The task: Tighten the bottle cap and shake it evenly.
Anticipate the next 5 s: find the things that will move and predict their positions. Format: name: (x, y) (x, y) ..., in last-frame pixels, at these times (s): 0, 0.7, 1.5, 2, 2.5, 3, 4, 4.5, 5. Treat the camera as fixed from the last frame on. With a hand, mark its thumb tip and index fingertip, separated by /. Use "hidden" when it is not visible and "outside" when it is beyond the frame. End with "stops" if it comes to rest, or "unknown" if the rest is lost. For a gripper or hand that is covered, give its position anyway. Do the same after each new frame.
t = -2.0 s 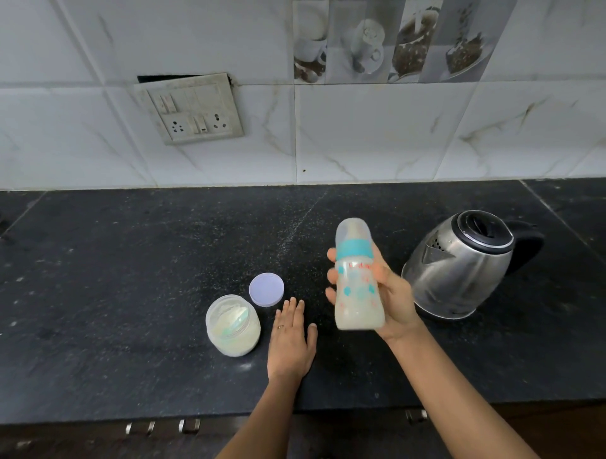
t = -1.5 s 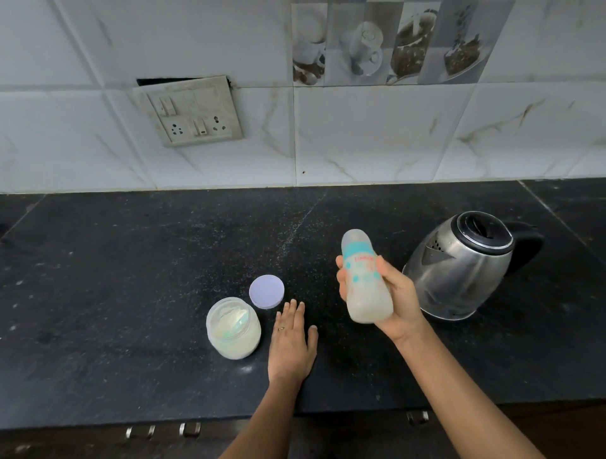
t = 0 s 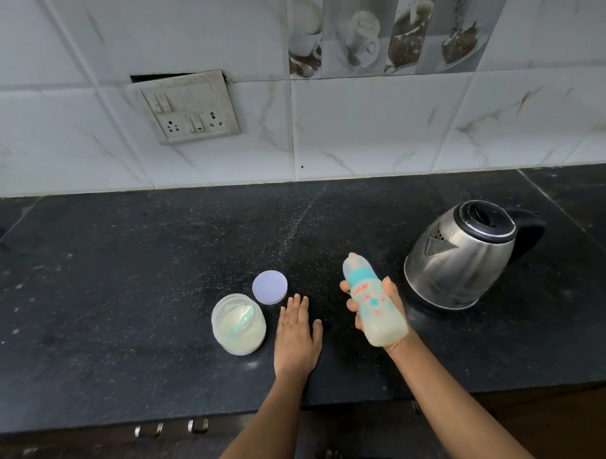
baby bottle with teal collar: (373, 301) (376, 299) (368, 304) (364, 299) (375, 305) (372, 297) (374, 254) (405, 275) (378, 298)
right hand: (372, 270)/(338, 274) (381, 273)/(346, 272) (367, 278)/(339, 280) (365, 276)/(337, 264) (373, 276)/(346, 273) (377, 264)/(342, 271) (394, 241)/(375, 239) (387, 247)/(359, 241) (368, 273)/(355, 261)

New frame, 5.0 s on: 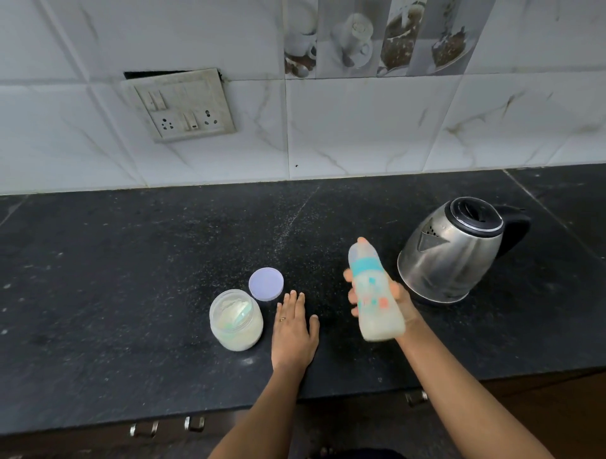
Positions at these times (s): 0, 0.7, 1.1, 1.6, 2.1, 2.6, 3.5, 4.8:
baby bottle with teal collar: (374, 292) (369, 264) (390, 293) (389, 293) (363, 281) (353, 273) (375, 255) (388, 276)
right hand: (364, 266)/(351, 256) (383, 250)/(350, 247) (371, 262)/(351, 257) (370, 261)/(347, 263) (363, 260)/(340, 250) (367, 261)/(338, 253) (386, 232)/(358, 232) (367, 246)/(343, 248)

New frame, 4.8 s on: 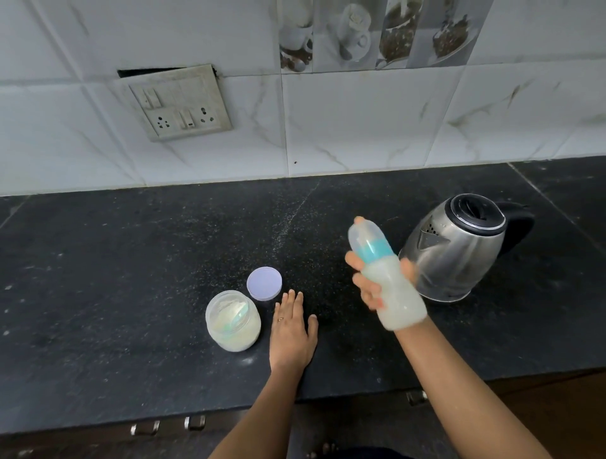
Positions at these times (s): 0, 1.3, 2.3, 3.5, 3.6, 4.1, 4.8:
baby bottle with teal collar: (385, 276) (379, 267) (382, 270) (375, 274) (382, 292) (366, 286) (348, 290)
right hand: (364, 247)/(340, 248) (372, 247)/(339, 239) (372, 239)/(338, 237) (377, 245)/(343, 242) (366, 255)/(335, 250) (363, 260)/(340, 255) (340, 263)/(325, 252)

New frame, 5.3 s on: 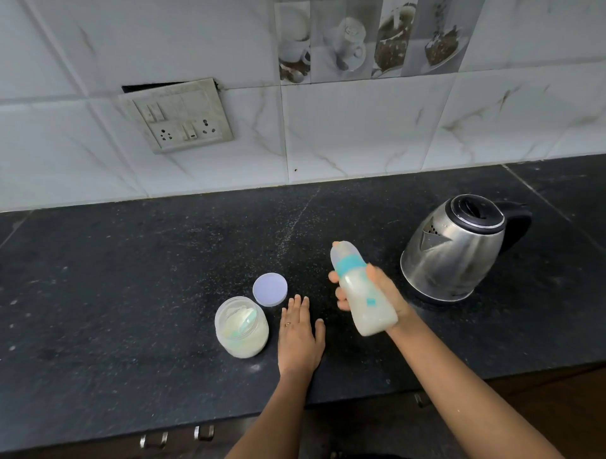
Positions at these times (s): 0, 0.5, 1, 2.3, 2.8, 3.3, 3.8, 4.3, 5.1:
baby bottle with teal collar: (362, 289) (352, 263) (346, 284) (365, 303) (375, 291) (375, 289) (366, 287) (367, 284) (363, 271)
right hand: (356, 262)/(335, 257) (352, 244)/(341, 237) (341, 256)/(327, 251) (359, 279)/(343, 265) (373, 267)/(354, 263) (382, 269)/(355, 258) (377, 274)/(352, 259) (379, 272)/(351, 258) (375, 270)/(359, 236)

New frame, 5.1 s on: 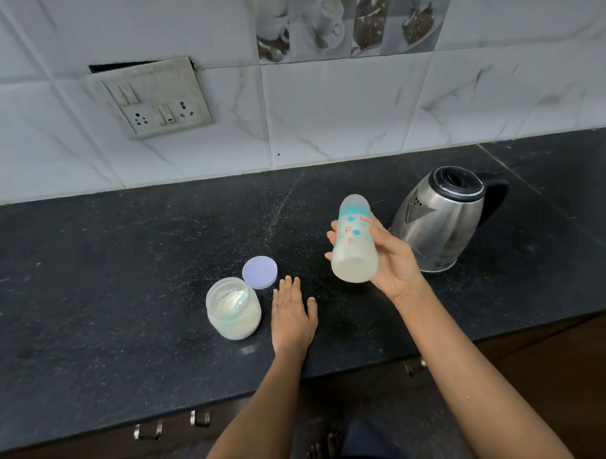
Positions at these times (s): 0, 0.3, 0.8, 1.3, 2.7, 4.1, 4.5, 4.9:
right hand: (367, 235)/(348, 208) (357, 210)/(336, 209) (352, 234)/(335, 224) (365, 224)/(339, 212) (359, 229)/(337, 213) (359, 223)/(332, 217) (349, 227)/(331, 232) (353, 224)/(336, 229)

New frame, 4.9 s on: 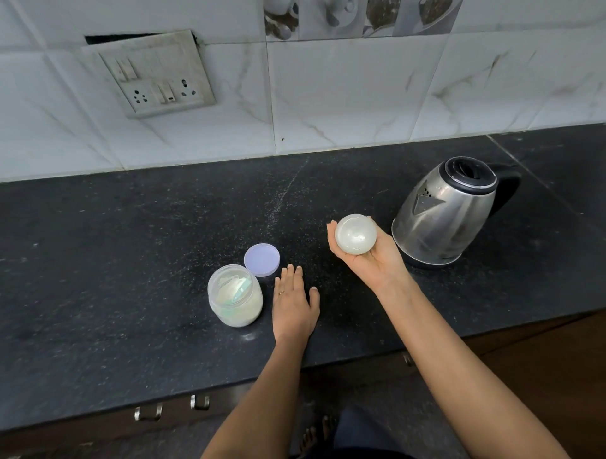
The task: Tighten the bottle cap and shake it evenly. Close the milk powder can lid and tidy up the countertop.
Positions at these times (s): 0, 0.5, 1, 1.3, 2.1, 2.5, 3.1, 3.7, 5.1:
baby bottle with teal collar: (356, 234) (357, 234) (357, 247) (360, 248) (342, 256) (342, 257) (335, 262) stops
round lavender lid: (261, 259) (261, 259) (261, 259) (261, 259) (261, 259) (261, 259) (261, 259) (239, 272) (230, 276)
left hand: (311, 285)/(295, 264) (310, 285)/(295, 264) (311, 284)/(295, 263) (311, 285)/(295, 264) (309, 286)/(294, 264) (314, 287)/(298, 264) (262, 302)/(202, 282) (261, 303)/(225, 270) (261, 302)/(230, 272)
right hand: (360, 214)/(342, 219) (366, 213)/(337, 213) (361, 231)/(338, 225) (366, 218)/(338, 223) (351, 266)/(342, 235) (347, 268)/(348, 226) (255, 285)/(274, 230) (262, 289)/(202, 255) (227, 300)/(208, 269)

